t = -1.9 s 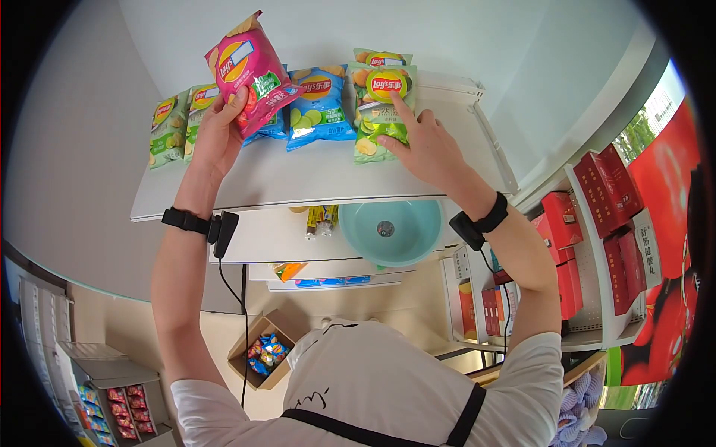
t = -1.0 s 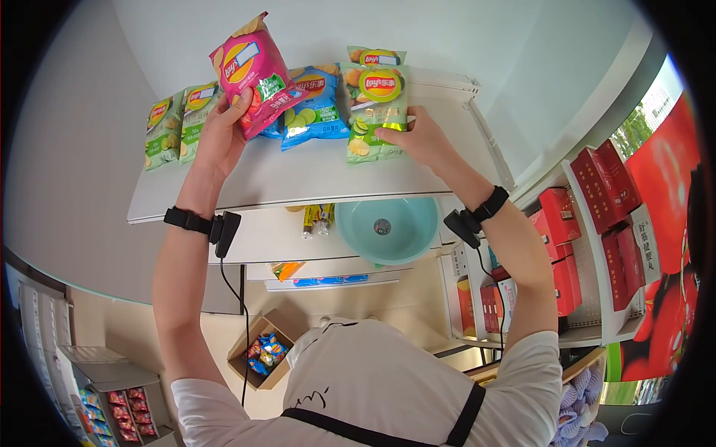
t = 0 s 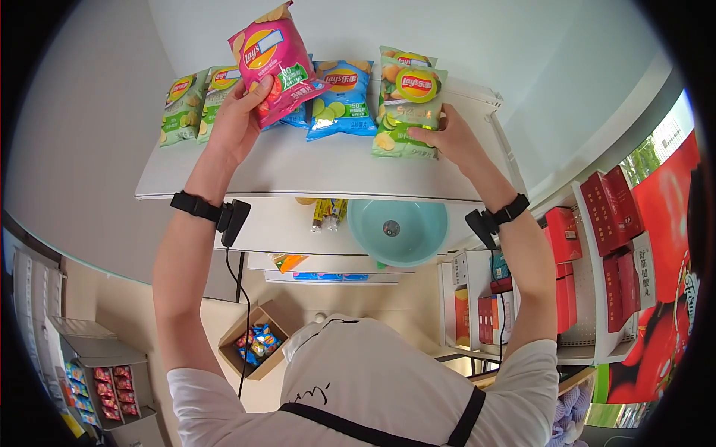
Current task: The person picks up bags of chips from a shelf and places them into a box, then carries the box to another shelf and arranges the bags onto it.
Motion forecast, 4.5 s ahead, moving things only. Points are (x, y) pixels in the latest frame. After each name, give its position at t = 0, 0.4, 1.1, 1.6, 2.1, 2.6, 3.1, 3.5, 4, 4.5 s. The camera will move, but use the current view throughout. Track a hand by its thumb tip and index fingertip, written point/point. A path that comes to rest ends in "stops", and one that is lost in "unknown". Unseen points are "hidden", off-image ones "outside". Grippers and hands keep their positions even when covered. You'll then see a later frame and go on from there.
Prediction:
pink Lay's chip bag: (275, 65) (276, 75) (379, 97) (399, 95) (354, 81) (318, 89) (287, 99) (291, 101) (292, 103) (294, 106)
green Lay's chip bag: (409, 110) (409, 113) hidden hidden hidden hidden (340, 74) stops
green Lay's chip bag with white sticker: (218, 98) (218, 98) (218, 98) (226, 101) (223, 96) (152, 123) (164, 136) (165, 139) (171, 130) (172, 129)
left hand: (267, 75)/(268, 71) (276, 92)/(268, 81) (383, 132)/(367, 104) (228, 101)/(204, 94) (237, 95)/(204, 70) (159, 118)/(145, 98) (167, 131)/(143, 118) (159, 107)/(158, 111) (167, 96)/(172, 97) (164, 120)/(152, 110)
right hand: (412, 129)/(427, 109) (412, 137)/(433, 117) (393, 120)/(389, 99) (417, 116)/(411, 100) (361, 108)/(374, 86) (321, 123)/(341, 85) (291, 127)/(310, 88) (294, 128)/(313, 91) unknown

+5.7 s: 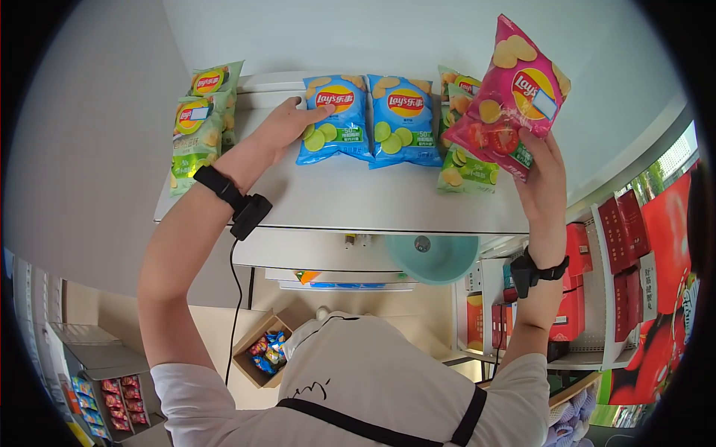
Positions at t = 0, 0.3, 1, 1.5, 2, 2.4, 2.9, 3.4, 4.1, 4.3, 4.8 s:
pink Lay's chip bag: (515, 101) (478, 117) (470, 133) (484, 130) (346, 119) (323, 110) (308, 115) (302, 135) (384, 125) (379, 106) (359, 103)
blue Lay's chip bag: (335, 118) (335, 118) (302, 99) (280, 75) stops
blue Lay's chip bag: (404, 121) (404, 121) (404, 121) (406, 118) (284, 124) (282, 122) (272, 133) (269, 136) (272, 143) stops
left hand: (333, 108)/(302, 105) (339, 106)/(321, 101) (305, 88)/(275, 61) (416, 127)/(375, 110) (289, 140)/(269, 111) (274, 115)/(265, 114) (268, 120)/(255, 114) (256, 146)/(236, 120) (300, 186)/(294, 138) (301, 188)/(293, 137) (287, 199)/(278, 145)
right hand: (520, 136)/(517, 112) (494, 148)/(486, 126) (488, 162)/(477, 141) (501, 167)/(490, 140) (372, 145)/(359, 131) (334, 130)/(320, 116) (323, 134)/(309, 120) (320, 157)/(302, 140) (391, 141)/(380, 128) (384, 118)/(378, 108) (370, 115)/(364, 105)

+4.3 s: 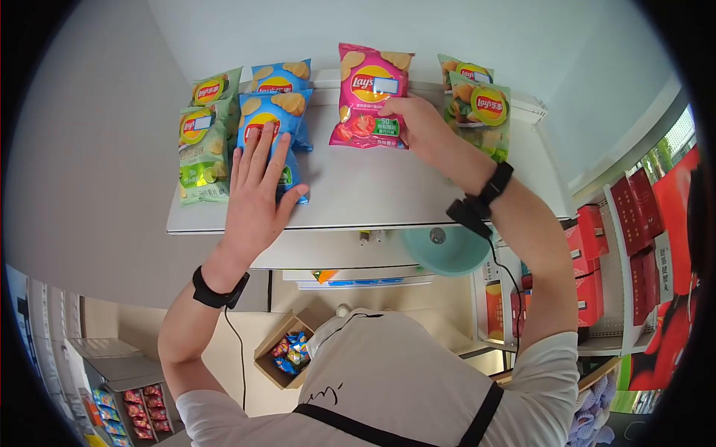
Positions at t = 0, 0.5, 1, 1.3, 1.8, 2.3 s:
pink Lay's chip bag: (373, 97) (354, 97) (343, 95) (337, 91) stops
blue Lay's chip bag: (272, 143) (255, 150) (245, 154) (252, 150) (251, 147) (236, 153)
left hand: (301, 186)/(288, 136) (288, 198)/(273, 145) (280, 198)/(268, 149) (274, 196)/(267, 151) (258, 191)/(265, 155) (254, 198)/(262, 164)
right hand: (380, 109)/(373, 100) (366, 107)/(360, 98) (359, 106)/(365, 97) (275, 132)/(282, 127) (267, 130)/(292, 125) (312, 134)/(335, 113)

